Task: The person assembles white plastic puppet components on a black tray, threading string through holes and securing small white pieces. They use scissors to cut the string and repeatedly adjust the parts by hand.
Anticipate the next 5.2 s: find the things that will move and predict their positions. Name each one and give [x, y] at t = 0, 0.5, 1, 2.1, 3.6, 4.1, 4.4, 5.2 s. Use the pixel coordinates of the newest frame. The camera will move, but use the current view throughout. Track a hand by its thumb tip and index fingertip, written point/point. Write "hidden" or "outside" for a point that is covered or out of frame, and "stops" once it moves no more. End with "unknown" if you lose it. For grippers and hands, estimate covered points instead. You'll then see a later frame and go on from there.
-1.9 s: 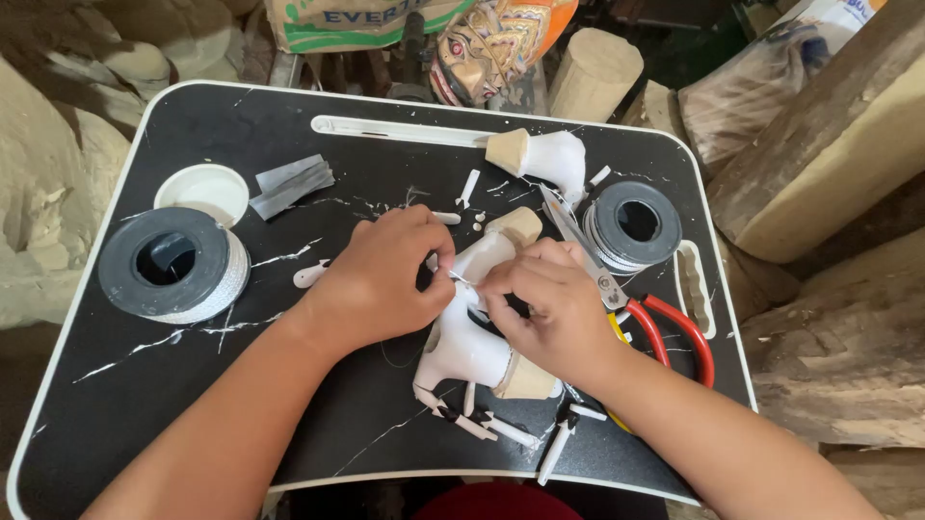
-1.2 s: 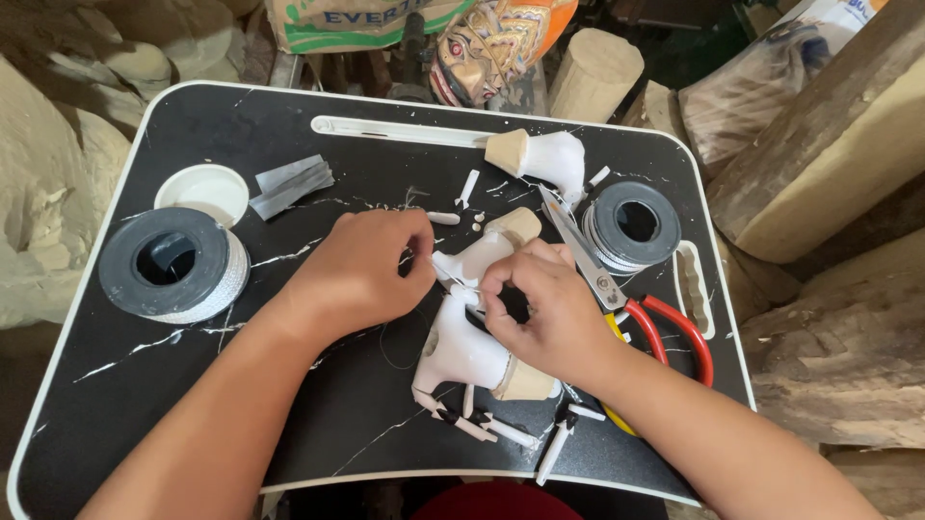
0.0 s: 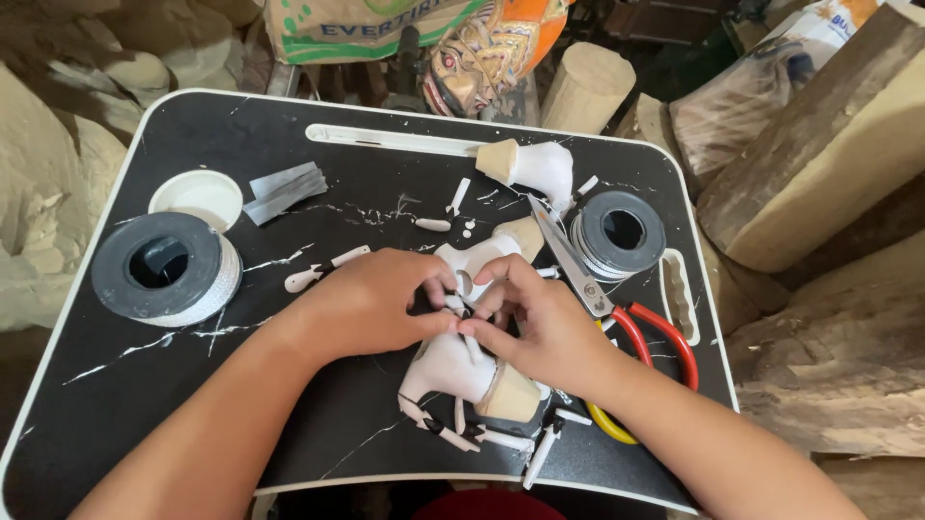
white puppet torso with wooden base and attached arm: [462, 370] [462, 367] [460, 373] [461, 345] [433, 359] stops
white jointed puppet arm: [464, 318] [474, 324] [481, 336] [575, 259] [549, 276] [543, 286] [549, 281] [532, 249]
left hand: [449, 318]/[450, 296] [422, 300]/[458, 261] [448, 317]/[434, 322] [456, 297]/[468, 282] [499, 292]/[472, 275] [473, 263]/[474, 281] [472, 273]/[472, 284] [422, 233]/[437, 226]
right hand: [470, 334]/[477, 288] [491, 317]/[467, 293] [486, 333]/[471, 336] [571, 266]/[570, 257] [541, 281]/[542, 271] [533, 290]/[546, 280] [549, 290]/[544, 279] [519, 270]/[530, 235]

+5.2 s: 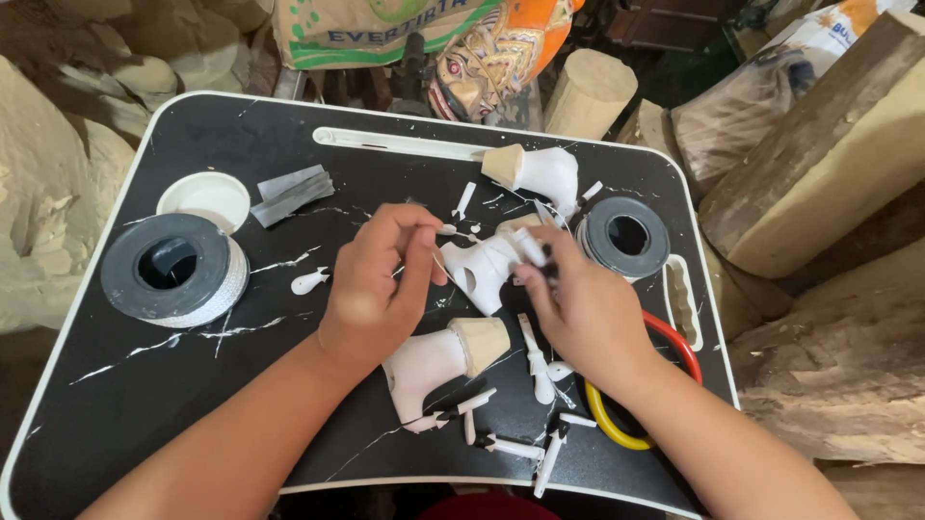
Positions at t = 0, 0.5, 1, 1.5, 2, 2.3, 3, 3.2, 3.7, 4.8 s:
smaller gray spool of white string: [624, 238] [624, 238] [624, 238] [624, 238] [624, 238] [624, 238] [624, 238] [624, 238] [612, 241] [573, 219]
white jointed puppet arm: [535, 253] [502, 300] [535, 272] stops
left hand: [427, 236]/[441, 229] [472, 270]/[484, 266] [452, 252]/[471, 234] [466, 263]/[475, 226] [473, 259]/[490, 269] [448, 240]/[463, 245] [460, 258]/[468, 269] [436, 264]/[432, 279] [433, 267]/[443, 214] [543, 216]/[526, 199]
right hand: [522, 274]/[533, 239] [496, 319]/[515, 272] [656, 237]/[702, 191] [511, 294]/[546, 215] [557, 255]/[554, 260] [601, 220]/[596, 225] [589, 239]/[583, 242] [551, 264]/[555, 268] [608, 256]/[609, 231] [552, 270]/[595, 186]

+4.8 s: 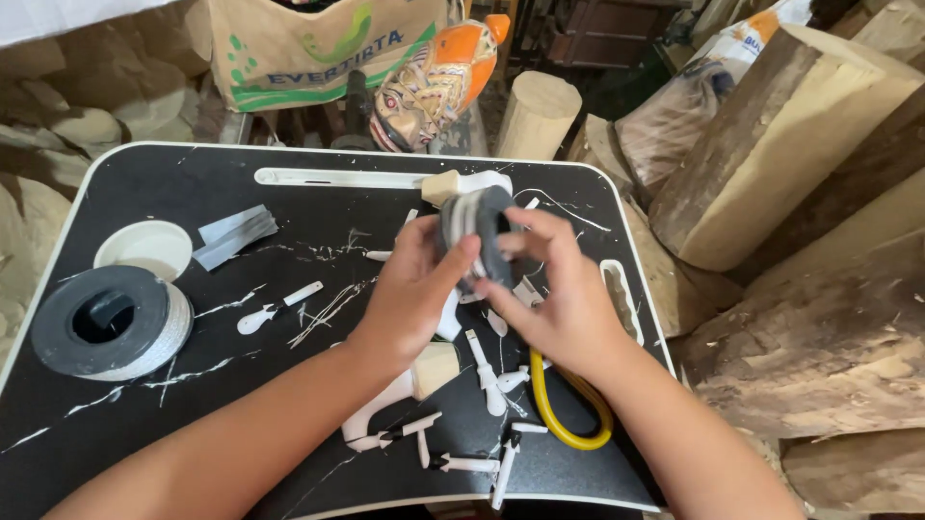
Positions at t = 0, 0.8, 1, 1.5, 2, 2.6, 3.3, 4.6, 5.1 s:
smaller gray spool of white string: [477, 241] [466, 280] [434, 251] [391, 205] [426, 236] [401, 252] [381, 268] stops
length of white string: hidden hidden [516, 216] [535, 226] [589, 220] [451, 221] [523, 246] [440, 397] [405, 398]
left hand: [468, 238]/[457, 222] [470, 292]/[452, 225] [438, 246]/[409, 194] [401, 202]/[349, 159] [442, 261]/[418, 185] [381, 200]/[383, 218] [445, 244]/[466, 249] [383, 204]/[403, 184] [350, 229]/[370, 232]
right hand: [482, 287]/[510, 207] [513, 257]/[507, 192] [532, 219]/[516, 222] [651, 220]/[629, 212] [703, 213]/[682, 207] [519, 234]/[507, 226] [560, 242]/[564, 217] [543, 290]/[537, 295] [577, 381]/[571, 330]

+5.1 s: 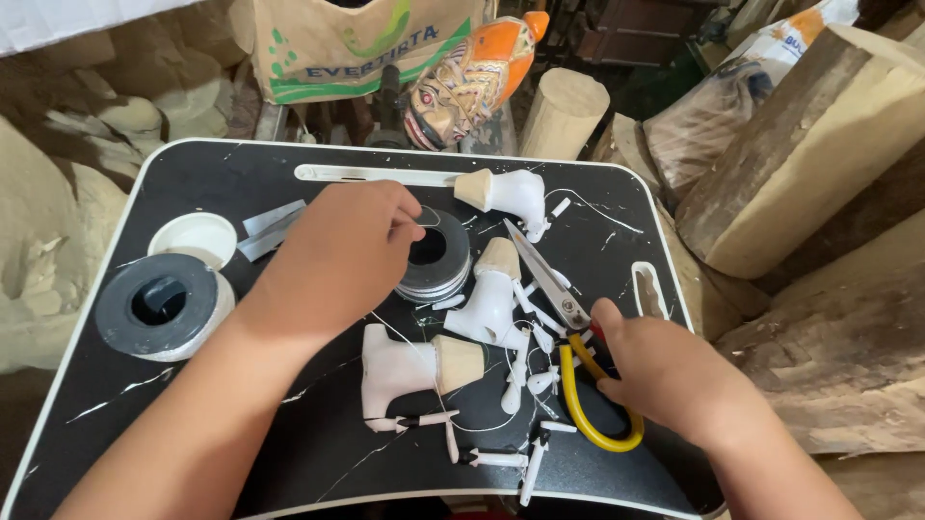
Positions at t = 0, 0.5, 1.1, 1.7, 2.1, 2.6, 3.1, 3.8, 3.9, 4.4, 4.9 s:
scissors with red and yellow handles: [574, 315] [590, 311] [582, 326] [503, 292] [496, 288] [506, 287] [510, 286] [510, 283] [512, 281] [630, 298] [598, 291]
length of white string: [441, 390] [435, 402] [434, 402] [443, 222] [442, 221] [451, 221] [454, 219] [453, 214] [420, 332] [481, 419] [479, 426]
left hand: [394, 222]/[411, 226] [407, 198]/[413, 211] [410, 193]/[408, 212] [438, 217]/[441, 235] [427, 227]/[431, 244] [441, 228]/[438, 247] [444, 229]/[440, 240] [448, 224]/[448, 233] [448, 235]/[450, 243] [457, 199]/[461, 210] [504, 244]/[508, 248]
right hand: [607, 382]/[602, 331] [616, 377]/[623, 286] [695, 365]/[540, 360] [598, 282]/[464, 334] [594, 284]/[464, 330] [601, 289]/[473, 324] [611, 285]/[474, 322] [608, 285]/[476, 320] [598, 289]/[480, 318] [627, 332]/[652, 261] [585, 319]/[586, 271]

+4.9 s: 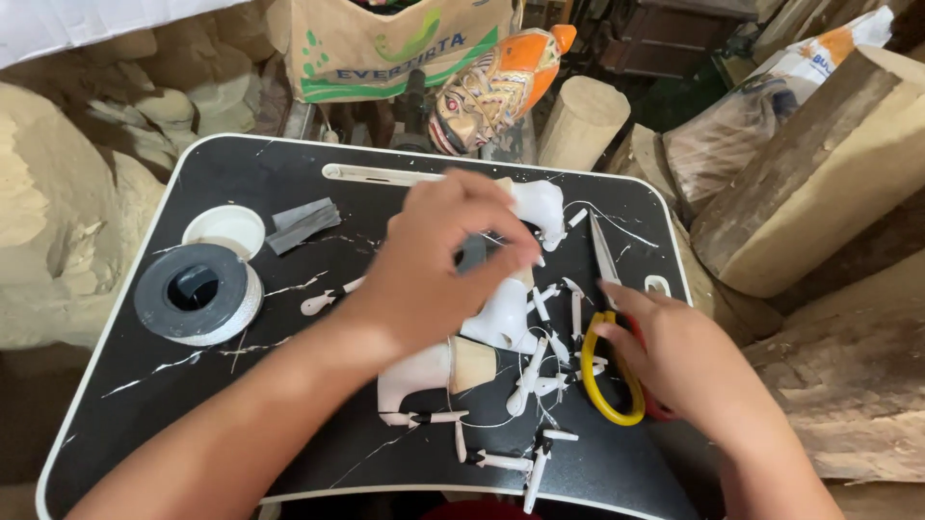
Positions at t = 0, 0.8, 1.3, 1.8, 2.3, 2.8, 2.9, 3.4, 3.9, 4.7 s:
white puppet torso with wooden base and attached arm: [431, 368] [429, 363] [453, 338] [476, 312] [470, 326] [451, 346] [449, 351] [451, 368] stops
length of white string: [499, 422] [605, 345] [570, 430] [587, 424] [583, 425] [581, 426] [579, 428] stops
left hand: [531, 252]/[534, 255] [419, 403]/[381, 340] [443, 371]/[452, 279] [463, 305]/[471, 262] [475, 326]/[460, 283] [466, 338]/[452, 303] [467, 343]/[449, 311] [490, 330]/[499, 319] [462, 291]/[476, 281] [477, 305]/[486, 302]
right hand: [601, 327]/[603, 281] [914, 228]/[892, 272] [480, 362]/[475, 339] [517, 304]/[516, 309] [498, 359]/[503, 323] [529, 290]/[524, 289] [531, 287]/[532, 284] [499, 319]/[500, 322] [504, 306]/[497, 303] [493, 336]/[487, 333]

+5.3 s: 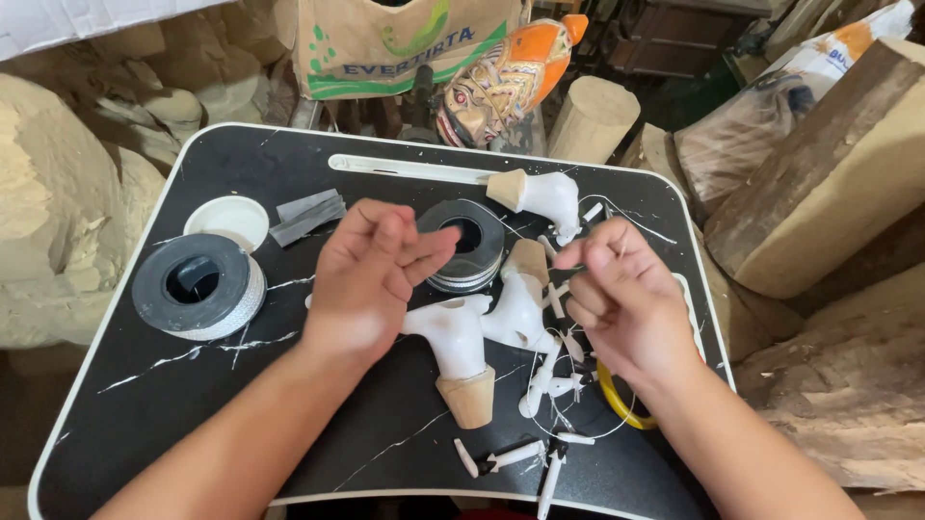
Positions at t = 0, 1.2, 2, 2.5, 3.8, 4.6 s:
length of white string: [596, 432] [563, 432] [584, 434] [584, 434] [624, 408] [623, 408]
left hand: [394, 218]/[409, 223] [508, 327]/[524, 304] [519, 337]/[526, 355] [528, 357]/[521, 382] [498, 327]/[515, 336] [511, 350]/[501, 361]
right hand: [592, 249]/[587, 250] [509, 341]/[494, 330] [537, 332]/[526, 306] [527, 345]/[514, 327] [641, 226]/[637, 242] [663, 217]/[666, 231]

